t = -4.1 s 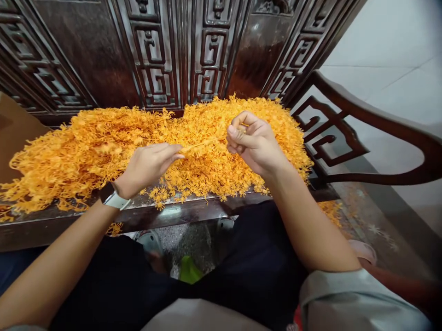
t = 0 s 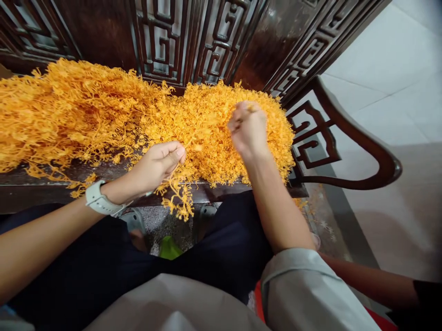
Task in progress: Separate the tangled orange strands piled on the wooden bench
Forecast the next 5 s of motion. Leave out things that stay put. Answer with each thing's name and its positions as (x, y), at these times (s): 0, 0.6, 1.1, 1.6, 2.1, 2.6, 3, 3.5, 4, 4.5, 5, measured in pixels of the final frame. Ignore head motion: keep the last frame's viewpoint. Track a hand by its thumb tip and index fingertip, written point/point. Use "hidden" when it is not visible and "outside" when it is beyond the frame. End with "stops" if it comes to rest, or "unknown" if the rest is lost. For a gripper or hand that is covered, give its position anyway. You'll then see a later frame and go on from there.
orange branched plastic sprig: (178, 188) (173, 194) (184, 193) (188, 197) (189, 199) (187, 189) (183, 201) (181, 163) (189, 163) (190, 160) (165, 162)
left hand: (189, 152)/(180, 166) (177, 151)/(173, 161) (193, 156)/(185, 166) (194, 157)/(183, 168) (192, 159)/(185, 168) (188, 147)/(182, 157) (187, 154)/(180, 164) (179, 135)/(176, 146) (192, 149)/(182, 152) (195, 146)/(184, 154) (175, 139)/(172, 148)
right hand: (246, 98)/(242, 108) (216, 115)/(204, 119) (217, 115)/(212, 124) (270, 92)/(270, 107) (250, 100)/(257, 107) (192, 147)/(195, 152) (261, 96)/(261, 107) (220, 121)/(220, 130) (192, 139)/(198, 146) (191, 137)/(199, 143) (249, 101)/(245, 114)

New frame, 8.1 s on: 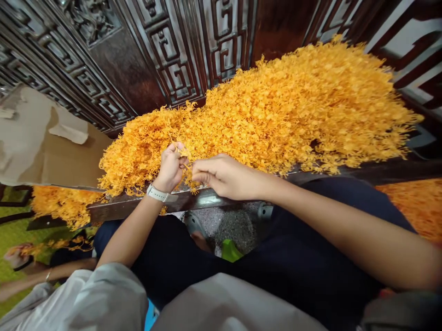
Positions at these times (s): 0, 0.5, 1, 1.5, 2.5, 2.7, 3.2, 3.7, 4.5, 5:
orange branched plastic sprig: (185, 165) (180, 155) (180, 149) (194, 165) (198, 156) (195, 162) (194, 154) (206, 148) (163, 155) (165, 171)
left hand: (188, 149)/(183, 149) (181, 148)/(177, 147) (174, 128)/(181, 140) (195, 146)/(198, 150) (202, 137)/(200, 138) (192, 134)/(190, 140) (192, 139)/(193, 149) (213, 148)/(209, 166) (200, 154)/(201, 164) (216, 166)/(209, 179)
right hand: (196, 171)/(206, 179) (196, 222)/(194, 230) (192, 174)/(196, 159) (201, 165)/(210, 167) (199, 160)/(206, 161) (204, 142)/(209, 150) (212, 129)/(222, 137) (228, 90)/(243, 106) (236, 101)/(244, 113) (213, 122)/(233, 131)

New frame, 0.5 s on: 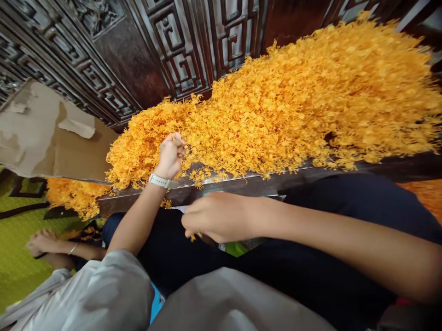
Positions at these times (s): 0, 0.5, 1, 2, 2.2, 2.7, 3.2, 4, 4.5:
orange branched plastic sprig: (184, 150) (184, 143) (198, 159) (203, 150) (199, 156) (198, 149) (210, 142) (167, 149) (169, 165)
left hand: (186, 142)/(181, 141) (178, 122)/(185, 133) (200, 140)/(202, 144) (207, 130)/(204, 131) (196, 128)/(194, 134) (196, 133)/(197, 143) (218, 142)/(214, 161) (205, 147)/(205, 158) (221, 160)/(213, 174)
right hand: (200, 217)/(199, 224) (197, 168)/(200, 154) (205, 159)/(215, 161) (203, 154)/(211, 155) (209, 135)/(214, 143) (217, 122)/(228, 130) (235, 78)/(251, 96) (243, 90)/(252, 104) (219, 113)/(239, 123)

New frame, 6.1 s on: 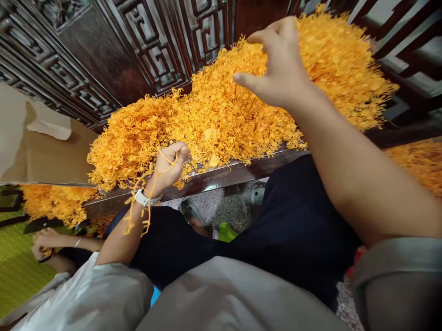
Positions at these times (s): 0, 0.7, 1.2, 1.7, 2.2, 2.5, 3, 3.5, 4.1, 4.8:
orange branched plastic sprig: (151, 179) (152, 167) (182, 150) (170, 164) (182, 154) (170, 159) (178, 151) (177, 151) (175, 151) (165, 153)
left hand: (190, 146)/(188, 160) (182, 141)/(184, 156) (185, 135)/(188, 141) (183, 139)/(184, 153) (180, 133)/(185, 140) (180, 142)/(178, 149) (176, 129)/(184, 132) unknown
right hand: (235, 80)/(244, 48) (293, 2)/(276, 16) (190, 111)/(191, 125) (241, 38)/(244, 55) (188, 130)/(201, 133) (246, 55)/(246, 60) (181, 156)/(191, 150) (179, 149)/(186, 158) (179, 167)/(175, 171) (171, 156)/(183, 165)

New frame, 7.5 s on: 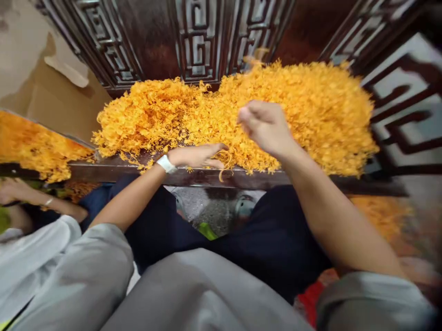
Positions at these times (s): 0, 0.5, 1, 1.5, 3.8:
orange branched plastic sprig: hidden hidden (178, 136) (186, 124) (244, 168)
left hand: (221, 161)/(222, 154) (156, 177)/(148, 171) (168, 140)/(173, 139) (186, 124)/(181, 118) (252, 150)/(237, 163)

